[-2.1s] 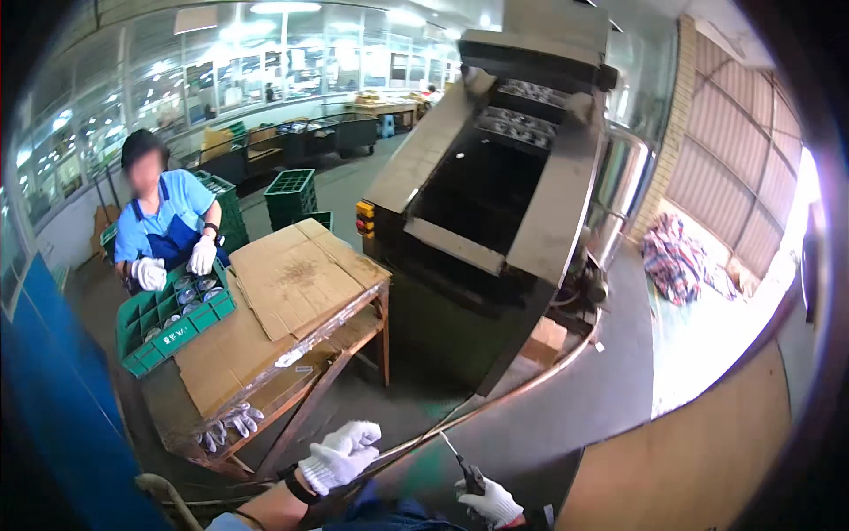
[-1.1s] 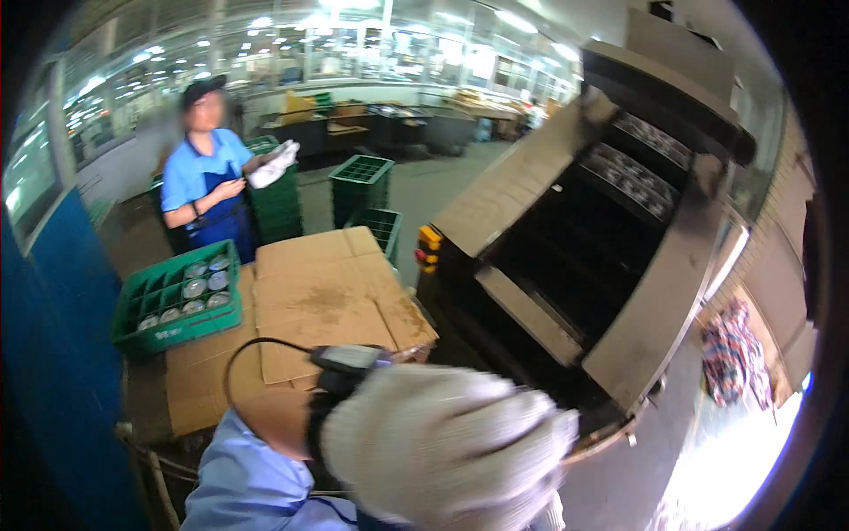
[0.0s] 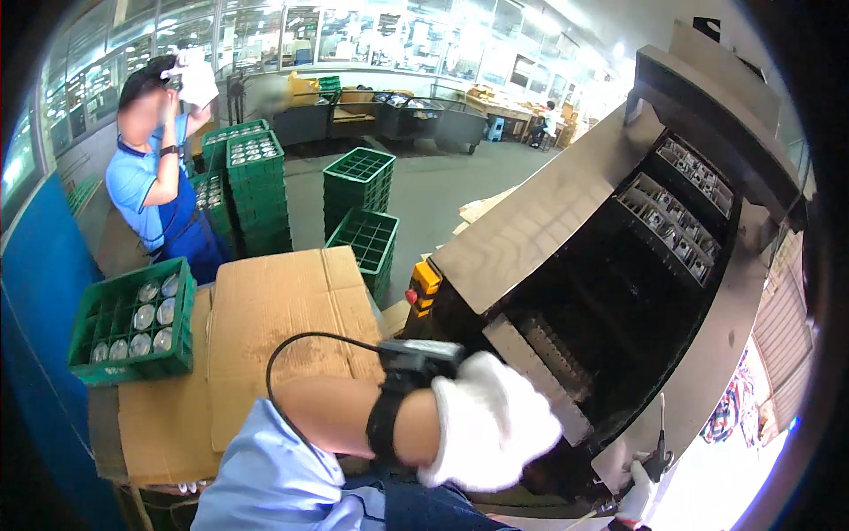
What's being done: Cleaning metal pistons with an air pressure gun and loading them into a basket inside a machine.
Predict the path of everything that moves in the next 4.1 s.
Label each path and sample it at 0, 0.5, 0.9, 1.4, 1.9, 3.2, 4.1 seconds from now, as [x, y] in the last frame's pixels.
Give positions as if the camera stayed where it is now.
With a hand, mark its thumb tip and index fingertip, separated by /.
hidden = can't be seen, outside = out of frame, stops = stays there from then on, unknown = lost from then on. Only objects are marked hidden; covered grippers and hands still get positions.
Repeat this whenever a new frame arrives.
air pressure gun: [657, 459] [657, 441] [659, 447] [652, 438] [655, 441] [655, 436] [667, 411]
left hand: [513, 447]/[509, 430] [391, 341]/[376, 315] [394, 335]/[378, 312] [348, 363]/[341, 361] [355, 381]/[348, 376] [361, 386]/[355, 377] [674, 433]/[695, 397]
right hand: [641, 463]/[641, 458] [648, 437]/[641, 440] [649, 443]/[641, 444] [642, 434]/[644, 433] [644, 434]/[644, 434] [644, 432]/[649, 430] [656, 432]/[653, 434]

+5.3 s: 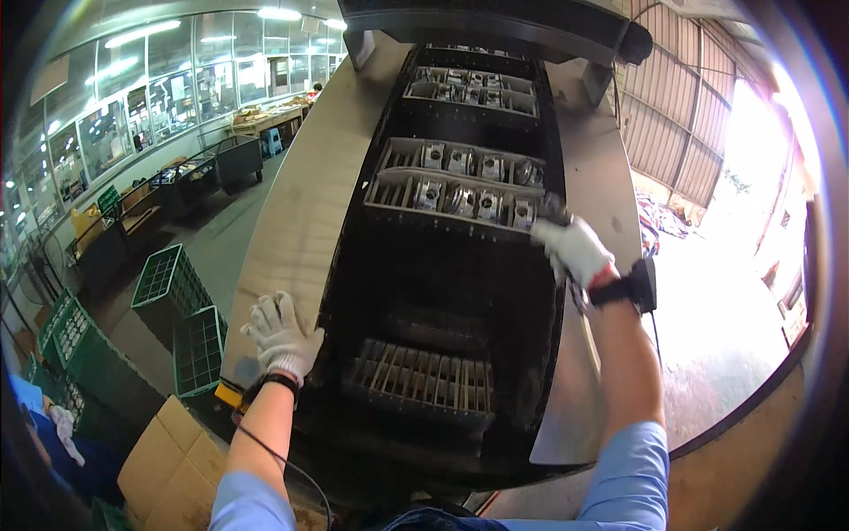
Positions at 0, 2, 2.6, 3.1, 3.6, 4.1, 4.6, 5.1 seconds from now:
air pressure gun: [554, 212] [501, 351] [427, 447] [337, 465] [587, 351] [589, 363] [556, 348] [483, 405]
metal piston: [428, 194] [390, 293] [271, 400] [179, 483] [178, 496] stops
metal piston: [460, 202] [460, 202] [460, 202] [460, 202] [460, 202] [469, 205] [468, 249] [316, 337]
left hand: [318, 338]/[279, 297] [378, 296]/[375, 267] [263, 394]/[257, 364] [189, 481]/[164, 466] [290, 346]/[259, 314] [459, 206]/[432, 203] [446, 262]/[438, 244] [305, 333]/[315, 316]
right hand: [532, 237]/[542, 249] [486, 369]/[481, 359] [413, 472]/[417, 471] [335, 487]/[325, 467] [577, 365]/[577, 374] [571, 375]/[572, 377] [534, 365]/[537, 367] [468, 430]/[469, 431]

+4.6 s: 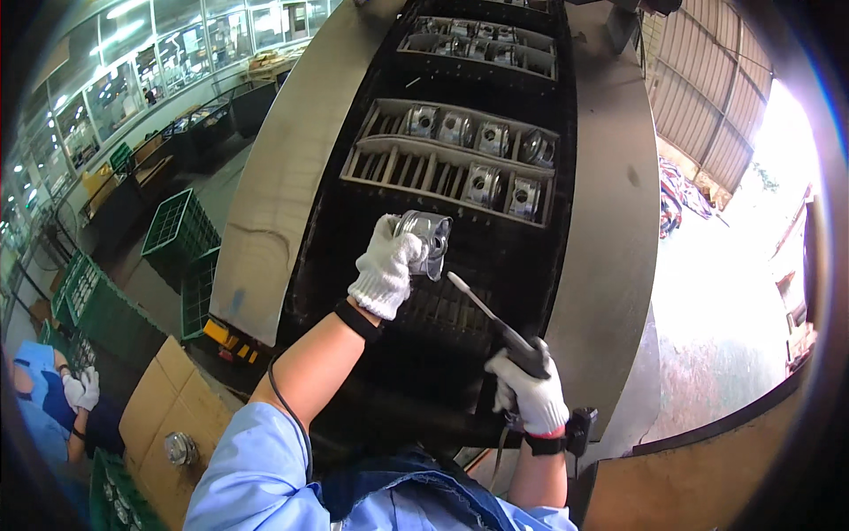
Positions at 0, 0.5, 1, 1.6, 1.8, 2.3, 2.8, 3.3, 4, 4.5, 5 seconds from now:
air pressure gun: [520, 349] [434, 395] [311, 438] [576, 319] [576, 334] [561, 333] [480, 345] [370, 379] [420, 383] [307, 390] [594, 306]
metal piston: [424, 243] [278, 324] [201, 427] [188, 450] hidden hidden hidden hidden hidden hidden hidden
metal piston: [483, 185] [483, 185] [483, 185] [483, 185] [483, 185] [473, 185] [413, 267] [293, 322] [314, 314] hidden hidden
left hand: [417, 243]/[412, 222] [278, 308]/[288, 291] [229, 428]/[202, 400] [289, 341]/[262, 307] [435, 248]/[420, 193] [468, 187]/[459, 162] [381, 238]/[420, 246] [266, 298]/[309, 298] [291, 288]/[325, 293] [181, 365]/[191, 357] [156, 387]/[141, 381]
right hand: [493, 363]/[497, 365] [417, 416]/[419, 416] [307, 456]/[314, 455] [556, 330]/[555, 336] [555, 343]/[551, 347] [541, 336]/[538, 338] [455, 362]/[457, 366] [360, 400]/[352, 388] [400, 403]/[399, 409] [307, 410]/[313, 410] [561, 311]/[559, 313]

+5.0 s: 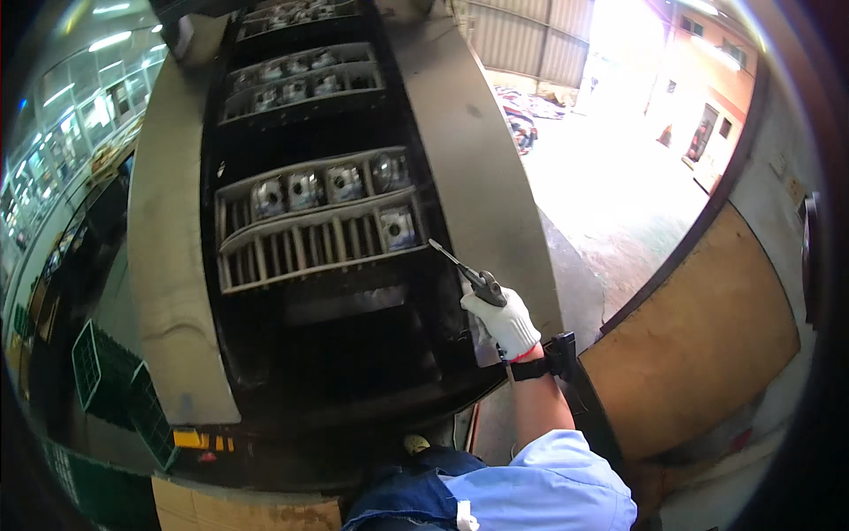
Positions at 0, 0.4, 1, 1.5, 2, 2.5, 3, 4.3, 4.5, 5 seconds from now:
air pressure gun: [484, 285] [478, 295] [484, 296] [381, 378] [316, 452] [481, 233] [481, 264] [306, 390] [291, 437] [440, 237]
metal piston: [397, 228] [397, 228] [374, 238] [264, 352] [202, 526] outside outside hidden hidden hidden
metal piston: [268, 198] [268, 198] [268, 198] [268, 198] [268, 198] [268, 198] [261, 203] [138, 437] [159, 490] [166, 502]
left hand: outside [341, 298]/[315, 253] [357, 239]/[365, 223] [245, 349]/[275, 330] [209, 525]/[191, 519] [188, 527]/outside [273, 216]/[252, 221] [161, 430]/[160, 405] [171, 493]/[169, 470] outside
right hand: [459, 305]/[458, 305] [463, 307]/[462, 309] [468, 311]/[467, 303] [370, 403]/[371, 404] [321, 473]/[325, 468] [463, 253]/[468, 261] [466, 284]/[468, 287] [311, 431]/[319, 429] [299, 472]/[312, 470] [419, 264]/[420, 270]

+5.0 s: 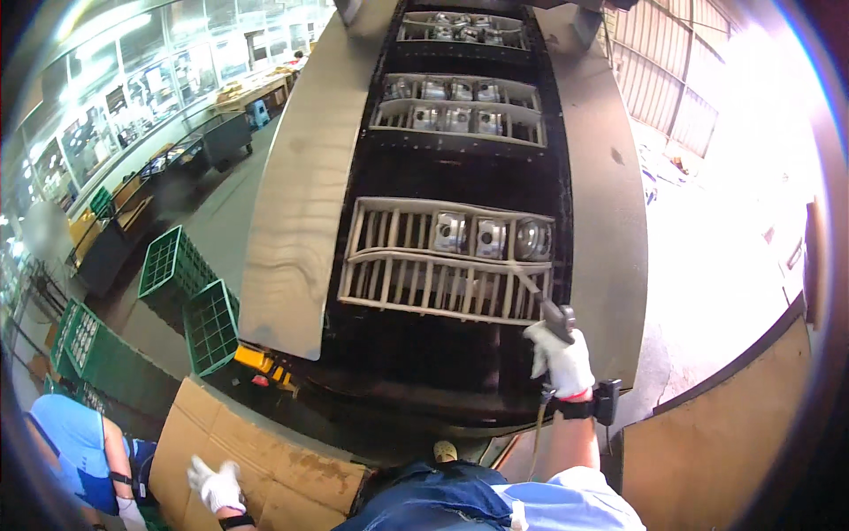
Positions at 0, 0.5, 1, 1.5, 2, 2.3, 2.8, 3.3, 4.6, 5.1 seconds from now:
air pressure gun: [554, 317] [583, 329] [548, 335] [430, 367] [407, 368] [598, 307] [594, 325] [509, 320] [607, 301] [595, 307]
metal piston: [230, 447] [236, 462] [244, 478] [244, 478] hidden hidden hidden hidden hidden hidden
metal piston: [450, 232] [450, 232] [426, 250] [298, 349] [216, 479] [216, 473] [219, 455] [219, 455] hidden hidden
metal piston: [491, 238] [491, 238] [491, 238] [491, 238] [491, 238] [491, 238] [497, 238] [439, 253] [212, 455] hidden
left hand: [234, 474]/[196, 460] [450, 253]/[425, 218] [404, 249]/[437, 247] [288, 352]/[305, 338] [208, 475]/[196, 469] [222, 414]/[200, 402] [506, 261]/[481, 225] [408, 248]/[443, 243] [324, 341]/[299, 323] [535, 262]/[511, 253]
right hand: [529, 334]/[528, 338] [565, 338]/[564, 342] [524, 352]/[521, 356] [414, 393]/[415, 398] [402, 390]/[398, 377] [573, 316]/[572, 319] [575, 330]/[572, 336] [496, 340]/[492, 347] [588, 307]/[585, 311] [577, 309]/[574, 311]

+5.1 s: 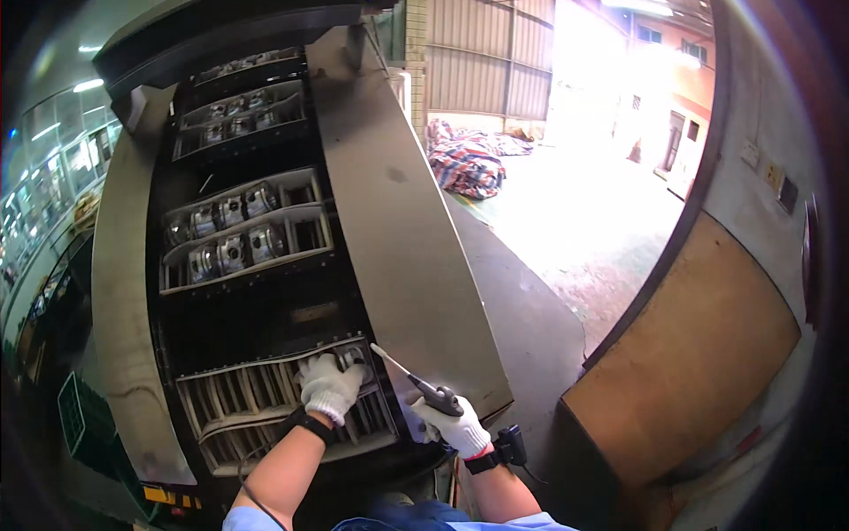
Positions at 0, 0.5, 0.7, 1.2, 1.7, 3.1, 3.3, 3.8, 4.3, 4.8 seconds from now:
air pressure gun: [436, 396] [415, 400] [427, 411] [440, 419] [341, 445] [247, 386] [305, 201] [317, 222] [368, 256] [362, 249]
metal piston: [352, 364] [342, 378] [349, 375] [341, 378] [227, 414] outside outside hidden hidden hidden
metal piston: [203, 263] [203, 263] [203, 263] [203, 263] [203, 263] [203, 263] [203, 263] [203, 263] [206, 270] [189, 282]
left hand: [360, 368]/[335, 363] [344, 366]/[319, 368] [348, 375]/[345, 370] [340, 389]/[344, 385] [248, 424]/[238, 404] unknown
right hand: [415, 407]/[415, 406] [397, 416]/[399, 421] [409, 426]/[409, 427] [418, 434]/[419, 437] [331, 469]/[335, 468] [239, 412]/[241, 408] [284, 230]/[294, 237] [313, 242]/[328, 249] [358, 277]/[365, 281] [351, 278]/[359, 283]

